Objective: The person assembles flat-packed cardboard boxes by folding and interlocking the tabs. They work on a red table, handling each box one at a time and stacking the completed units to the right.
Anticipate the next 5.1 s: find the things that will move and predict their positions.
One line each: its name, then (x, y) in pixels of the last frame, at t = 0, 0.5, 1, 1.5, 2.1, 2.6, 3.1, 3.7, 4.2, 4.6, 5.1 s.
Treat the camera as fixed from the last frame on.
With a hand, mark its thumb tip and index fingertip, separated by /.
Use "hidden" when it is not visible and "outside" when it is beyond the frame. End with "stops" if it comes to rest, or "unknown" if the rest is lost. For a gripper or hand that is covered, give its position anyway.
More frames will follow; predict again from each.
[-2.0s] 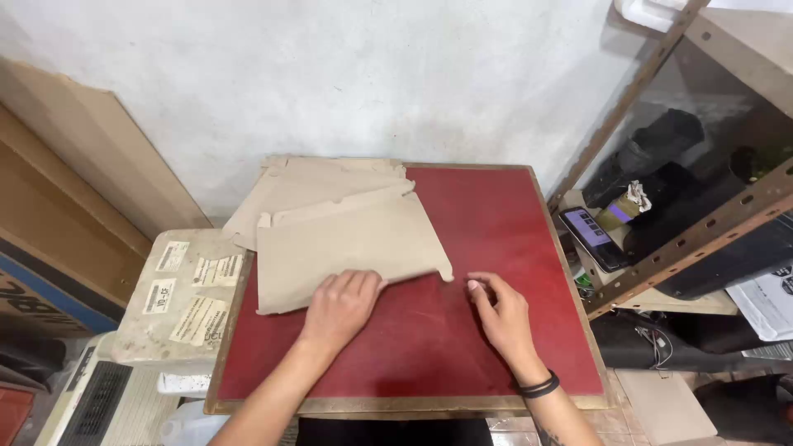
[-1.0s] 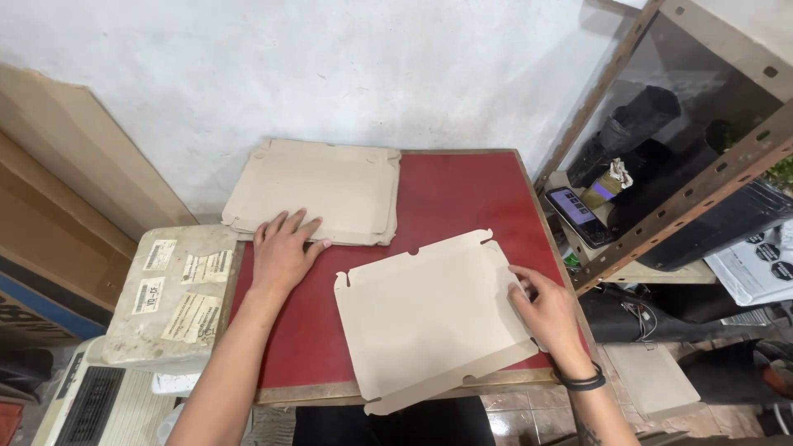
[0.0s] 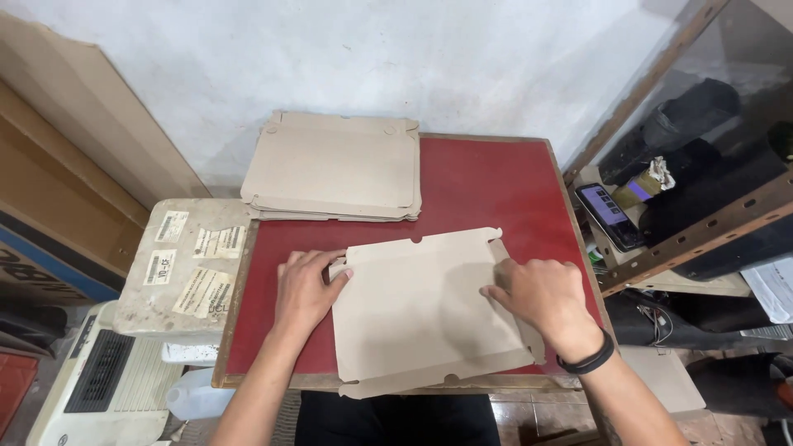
brown cardboard box blank with thumb notches: (429, 311) (429, 309) (425, 323) (423, 331) (422, 333) (427, 334) (431, 334) (424, 351) (429, 353) (430, 353) (407, 345)
left hand: (345, 277)/(343, 253) (344, 276)/(343, 252) (344, 280)/(341, 243) (338, 273)/(340, 250) (336, 266)/(346, 258) (356, 266)/(366, 259) (335, 267)/(340, 253) (355, 286)/(339, 254) (360, 290)/(356, 252) (364, 285)/(366, 256) (343, 271)/(339, 247)
right hand: (490, 289)/(503, 274) (472, 283)/(486, 260) (380, 265)/(367, 247) (375, 268)/(366, 267) (377, 269)/(367, 264) (377, 270)/(369, 265) (389, 266)/(381, 247) (466, 273)/(469, 234) (403, 263)/(381, 249) (405, 264)/(383, 257) (441, 254)/(421, 237)

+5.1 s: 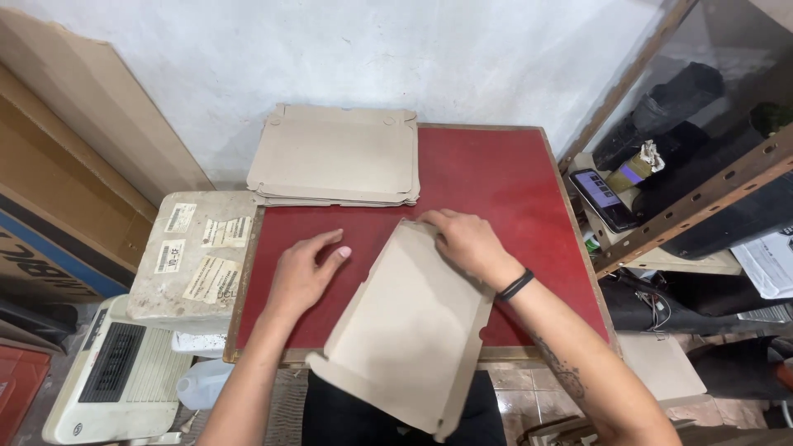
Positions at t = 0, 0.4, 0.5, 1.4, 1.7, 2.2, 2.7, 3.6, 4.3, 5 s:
brown cardboard box blank with thumb notches: (409, 325) (422, 286) (427, 281) (440, 299) (443, 298) (439, 309) (447, 329) (441, 330) (449, 327) (534, 259)
left hand: (346, 253)/(343, 232) (340, 256)/(324, 232) (354, 264)/(336, 233) (374, 287)/(369, 240) (385, 280)/(373, 232) (361, 266)/(342, 227) (377, 289)/(357, 242) (389, 268)/(386, 241) (350, 252)/(343, 235) (352, 264)/(348, 253)
right hand: (440, 237)/(421, 222) (495, 258)/(497, 234) (494, 252)/(502, 227) (398, 246)/(379, 243) (399, 243)/(382, 238) (422, 243)/(411, 230) (472, 257)/(464, 214) (410, 245)/(397, 243) (420, 297)/(420, 276) (515, 252)/(508, 229)

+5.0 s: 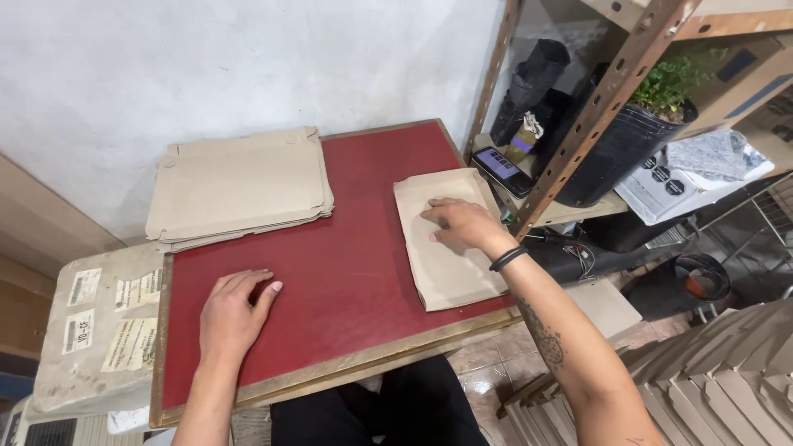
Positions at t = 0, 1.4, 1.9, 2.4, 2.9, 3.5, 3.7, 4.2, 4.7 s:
brown cardboard box blank with thumb notches: (452, 239) (443, 216) stops
brown cardboard box lid blank: (239, 185) (239, 185) (235, 179) (228, 245) (254, 312) (285, 334) (284, 335) (300, 331) (284, 347)
left hand: (277, 287)/(271, 277) (274, 292)/(267, 274) (280, 287)/(268, 272) (248, 286)/(248, 292) (294, 284)/(288, 260) (311, 335)/(342, 329) (301, 334)/(307, 312) (306, 326)/(308, 309) (250, 294)/(235, 270)
right hand: (433, 237)/(424, 217) (283, 221)/(280, 208) (296, 213)/(295, 207) (315, 265)/(311, 261) (336, 332)/(332, 324) (305, 283)/(300, 272) (319, 278)/(313, 274) (309, 282)/(303, 274) (324, 310)/(327, 307)

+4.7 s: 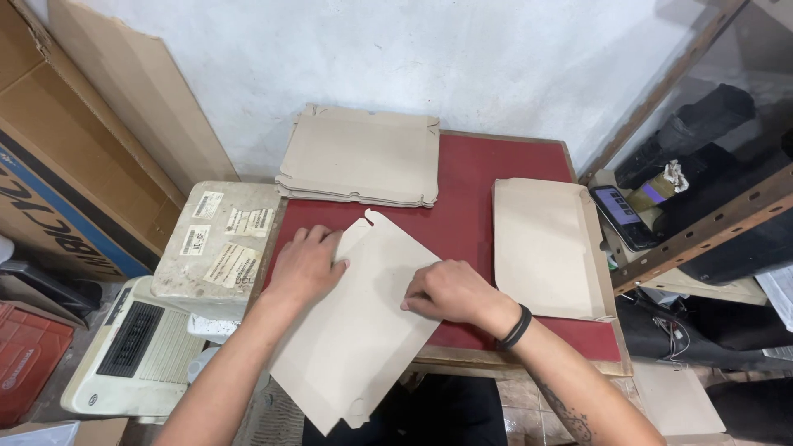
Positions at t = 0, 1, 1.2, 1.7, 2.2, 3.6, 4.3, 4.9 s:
brown cardboard box lid blank: (359, 320) (360, 310) (360, 309) (356, 312) (363, 323) (370, 329) (372, 331) (373, 336)
left hand: (345, 261)/(337, 235) (371, 249)/(388, 231) (371, 249)/(388, 230) (375, 249)/(380, 242) (385, 306)/(392, 287) (365, 254)/(365, 235) stops
right hand: (409, 299)/(411, 298) (419, 233)/(410, 221) (416, 233)/(404, 221) (415, 239)/(405, 226) (402, 243)/(399, 236) (393, 244)/(383, 226) (386, 250)/(369, 233) (384, 249)/(372, 235)

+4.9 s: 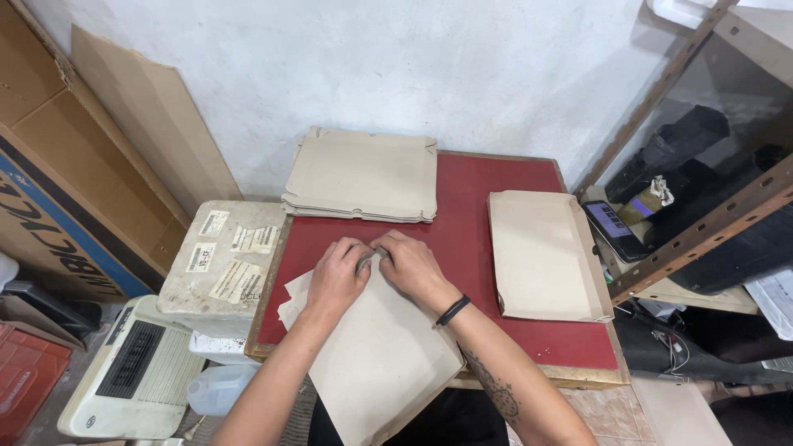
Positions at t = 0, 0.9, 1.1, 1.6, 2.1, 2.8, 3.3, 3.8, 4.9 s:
brown cardboard box blank with thumb notches: (546, 254) (546, 254) (546, 254) (546, 254) (540, 277) hidden hidden hidden hidden
brown cardboard box lid blank: (375, 343) (392, 246) (447, 208) (572, 186) (567, 218) (549, 241) stops
left hand: (366, 264)/(368, 251) (311, 190)/(306, 175) (364, 206)/(335, 177) (534, 322)/(539, 299) (526, 314)/(528, 308) (510, 307)/(489, 278) (504, 302)/(497, 259) (495, 303)/(500, 268) (488, 300)/(500, 276)
right hand: (386, 258)/(374, 245) (448, 284)/(450, 239) (526, 244)/(530, 245) (631, 221)/(618, 186) (575, 241)/(555, 226) (544, 302)/(530, 263) (553, 311)/(532, 270) (548, 317)/(531, 279) (591, 321)/(598, 296)

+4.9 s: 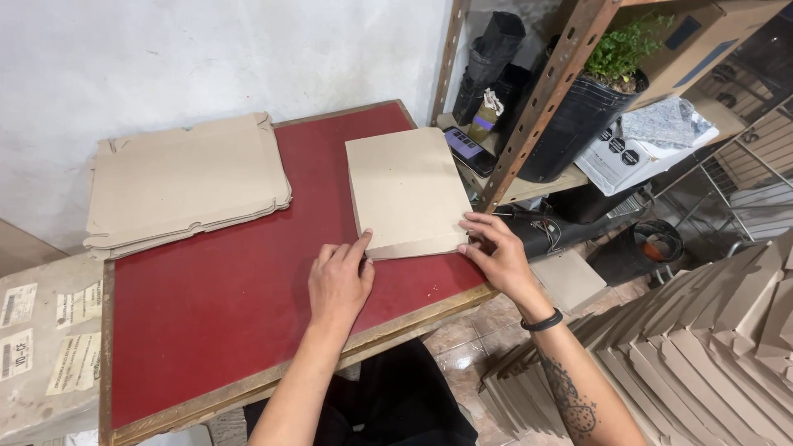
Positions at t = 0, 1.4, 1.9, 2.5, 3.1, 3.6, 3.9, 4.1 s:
brown cardboard box lid blank: (406, 192) (400, 183) (393, 181) (392, 174) (388, 169) (373, 179) (375, 198) (367, 214)
left hand: (367, 266)/(371, 239) (416, 254)/(418, 215) (412, 243)/(418, 213) (413, 236)/(410, 197) (407, 237)/(412, 208) (374, 211)/(359, 185) (364, 231)/(350, 200) (348, 220)/(334, 198)
right hand: (460, 249)/(459, 224) (454, 245)/(460, 207) (449, 241)/(449, 213) (439, 238)/(445, 201) (438, 232)/(445, 195) (419, 234)/(420, 208) (420, 243)/(425, 217) (416, 258)/(416, 234)

